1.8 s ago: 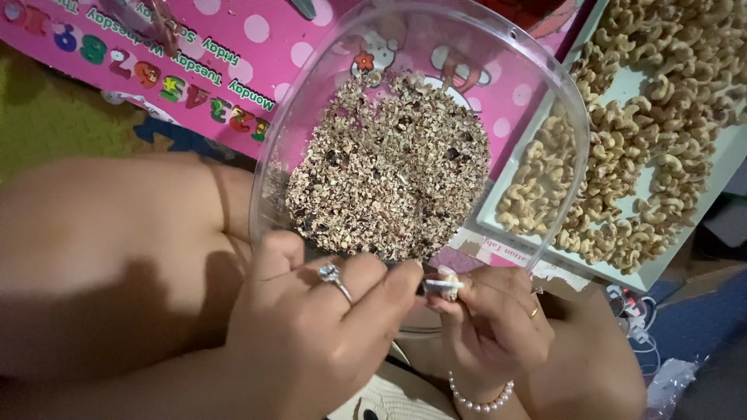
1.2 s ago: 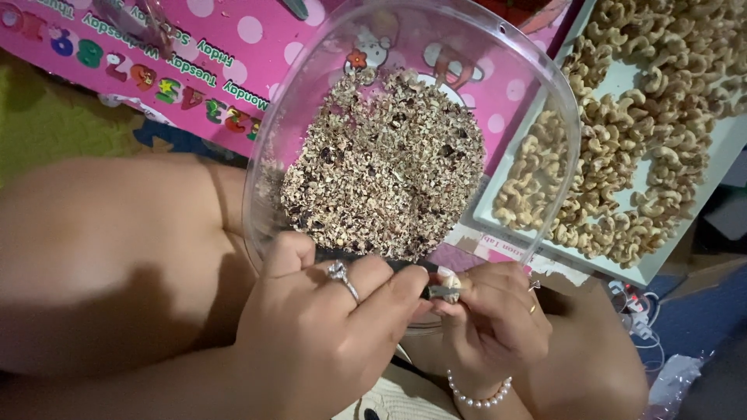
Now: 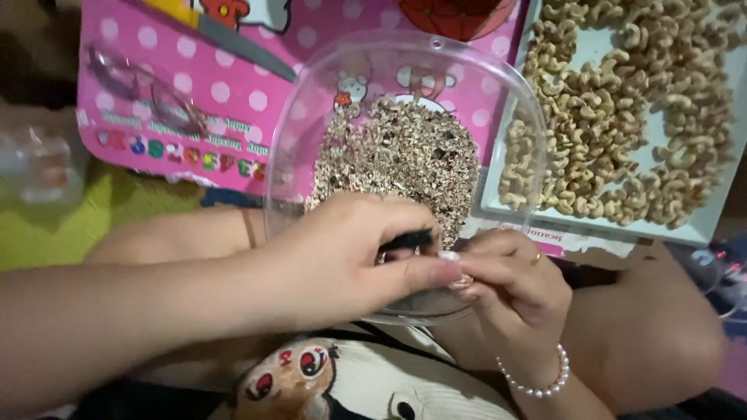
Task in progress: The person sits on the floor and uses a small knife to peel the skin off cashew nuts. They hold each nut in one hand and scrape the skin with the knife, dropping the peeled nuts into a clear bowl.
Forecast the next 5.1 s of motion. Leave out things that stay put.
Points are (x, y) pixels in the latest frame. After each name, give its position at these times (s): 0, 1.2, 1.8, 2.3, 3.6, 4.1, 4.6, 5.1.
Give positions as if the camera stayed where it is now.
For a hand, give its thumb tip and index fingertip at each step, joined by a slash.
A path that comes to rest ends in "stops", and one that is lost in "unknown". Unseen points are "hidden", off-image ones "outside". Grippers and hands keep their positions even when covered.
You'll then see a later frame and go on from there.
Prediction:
small black-handled knife: (425, 239) (417, 285) (421, 292) (423, 296) (428, 273) (407, 233) (397, 225) (418, 267)
cashew nut: (460, 280) (441, 281) (451, 293) (452, 301) (460, 274) (439, 239) (441, 261) (453, 269)
left hand: (461, 279)/(416, 279) (410, 293)/(425, 285) (412, 302)/(431, 287) (416, 305)/(431, 298) (423, 287)/(437, 278) (425, 256)/(426, 264) (438, 275)/(434, 271) (414, 286)/(409, 283)
right hand: (465, 286)/(458, 264) (452, 291)/(452, 273) (447, 301)/(452, 283) (442, 308)/(455, 288) (440, 288)/(473, 275) (437, 278)/(444, 260) (421, 293)/(447, 240) (429, 306)/(458, 250)

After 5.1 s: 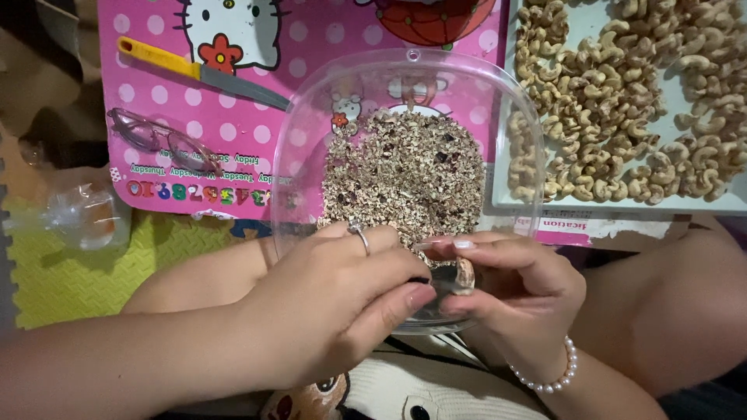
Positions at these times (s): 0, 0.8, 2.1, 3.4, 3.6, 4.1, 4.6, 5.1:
small black-handled knife: (427, 276) (425, 277) (438, 263) (436, 257) (435, 253) (421, 230) (419, 233) (414, 263)
cashew nut: (465, 274) (462, 273) (460, 256) (462, 254) (461, 252) (440, 254) (450, 257) (448, 258)
left hand: (424, 296)/(421, 293) (419, 293)/(418, 294) (349, 249)/(379, 241) (422, 271)/(420, 270) (425, 263)/(412, 271) (430, 256)/(431, 227) (429, 262)/(428, 230) (416, 278)/(386, 279)
right hand: (444, 314)/(467, 255) (444, 294)/(469, 253) (450, 282)/(483, 280) (450, 277)/(482, 278) (449, 277)/(477, 276) (435, 283)/(460, 275) (443, 273)/(446, 247) (436, 275)/(444, 266)

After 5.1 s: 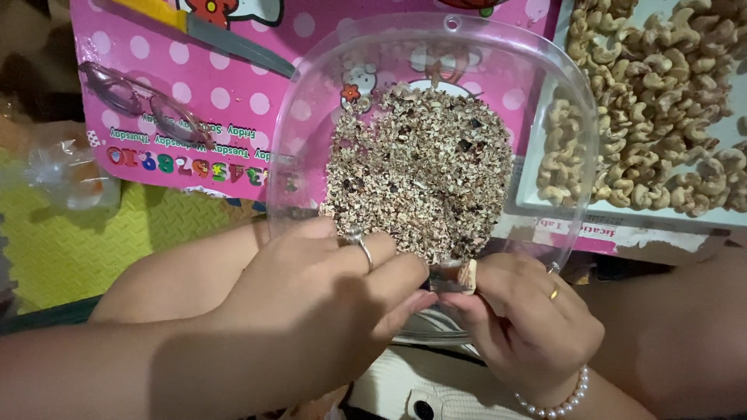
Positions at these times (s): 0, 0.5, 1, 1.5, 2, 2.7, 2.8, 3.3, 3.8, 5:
small black-handled knife: (430, 278) (428, 282) (423, 247) (424, 280) (422, 272) (423, 265) (424, 273) (433, 271) (444, 283) (477, 290)
cashew nut: (468, 274) (467, 273) (459, 282) (462, 270) (460, 273) (453, 282) (459, 279) (467, 285) (481, 280) (517, 281)
left hand: (430, 295)/(396, 294) (422, 291)/(397, 283) (425, 269)/(406, 253) (420, 290)/(393, 275) (423, 283)/(396, 274) (417, 276)/(405, 269) (422, 284)/(401, 286) (424, 285)/(412, 283) (438, 299)/(423, 290) (479, 310)/(446, 311)
right hand: (454, 295)/(462, 280) (449, 292)/(467, 278) (443, 298)/(460, 283) (445, 283)/(467, 280) (443, 283)/(464, 282) (436, 294)/(459, 291) (441, 294)/(460, 286) (452, 302)/(460, 293) (466, 300)/(465, 292) (514, 312)/(496, 288)

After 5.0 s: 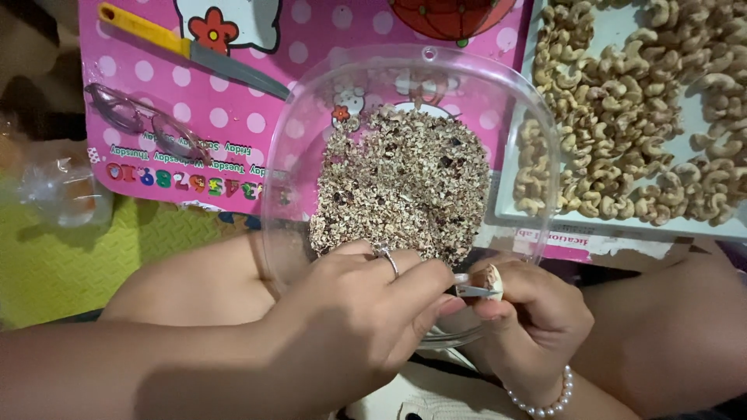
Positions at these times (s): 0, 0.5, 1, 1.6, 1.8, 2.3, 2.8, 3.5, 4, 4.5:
small black-handled knife: (455, 289) (460, 281) (449, 269) (440, 286) (440, 280) (448, 262) (455, 287) (467, 316) (471, 310) (474, 307)
cashew nut: (493, 281) (493, 276) (480, 274) (474, 274) (473, 271) (472, 276) (486, 277) (499, 299) (500, 294) (499, 289)
left hand: (458, 307)/(428, 310) (454, 296)/(435, 297) (447, 284)/(422, 283) (433, 301)/(447, 261) (434, 297)/(447, 258) (440, 279)/(454, 258) (449, 306)/(488, 252) (443, 326)/(502, 271) (445, 317)/(501, 276) (442, 314)/(504, 272)
right hand: (490, 309)/(475, 289) (489, 301)/(479, 287) (471, 293)/(463, 283) (471, 294)/(457, 276) (469, 291)/(458, 273) (467, 296)/(455, 278) (501, 303)/(462, 276) (505, 333)/(477, 307) (503, 329)/(475, 300) (502, 322)/(477, 291)

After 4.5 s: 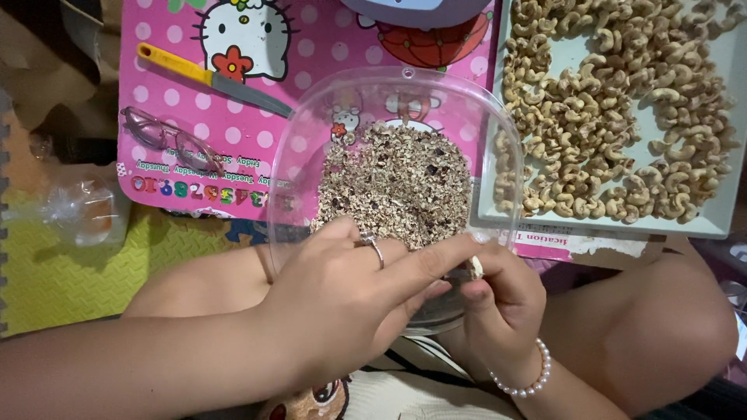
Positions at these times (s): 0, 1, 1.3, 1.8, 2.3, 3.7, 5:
small black-handled knife: (449, 275) (451, 287) (449, 287) (447, 278) (444, 259) (436, 266) (298, 211)
left hand: (423, 284)/(473, 242) (421, 276)/(476, 241) (429, 290)/(469, 241) (413, 275)/(468, 236) (414, 271)/(460, 230) (418, 278)/(461, 226) (295, 228)/(332, 184)
right hand: (476, 292)/(458, 274) (473, 300)/(470, 295) (476, 301)/(464, 290) (472, 293)/(463, 285) (457, 285)/(450, 268) (472, 275)/(452, 261) (500, 40)/outside

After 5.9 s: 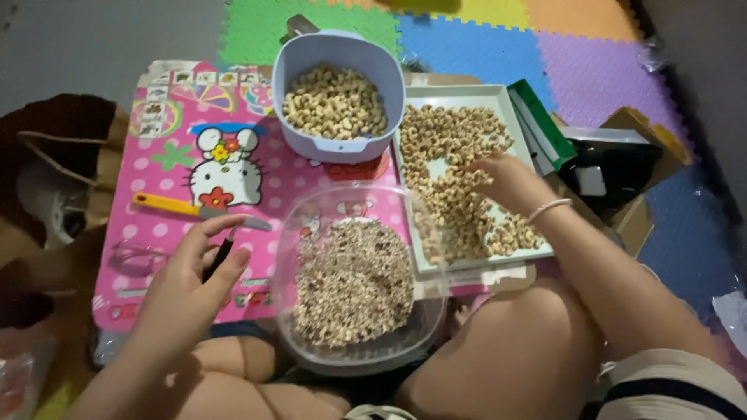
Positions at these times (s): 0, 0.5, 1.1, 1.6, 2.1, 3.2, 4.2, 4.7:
small black-handled knife: (228, 243) (266, 236) (184, 310) (204, 222) (319, 276) (315, 217) (360, 269) (356, 263)
cashew nut: hidden hidden hidden hidden (485, 186) (397, 217) (385, 268) (378, 264)
left hand: (249, 248)/(248, 219) (286, 244)/(291, 223) (211, 298)/(211, 269) (232, 213)/(223, 188) (357, 283)/(353, 252) (318, 218)/(332, 222) (353, 275)/(354, 267) (350, 270)/(348, 262)
right hand: (472, 190)/(468, 173) (486, 186)/(482, 178) (472, 190)/(473, 190) (481, 191)/(476, 185) (490, 182)/(475, 170) (394, 221)/(389, 216) (389, 280)/(392, 251) (383, 277)/(386, 253)

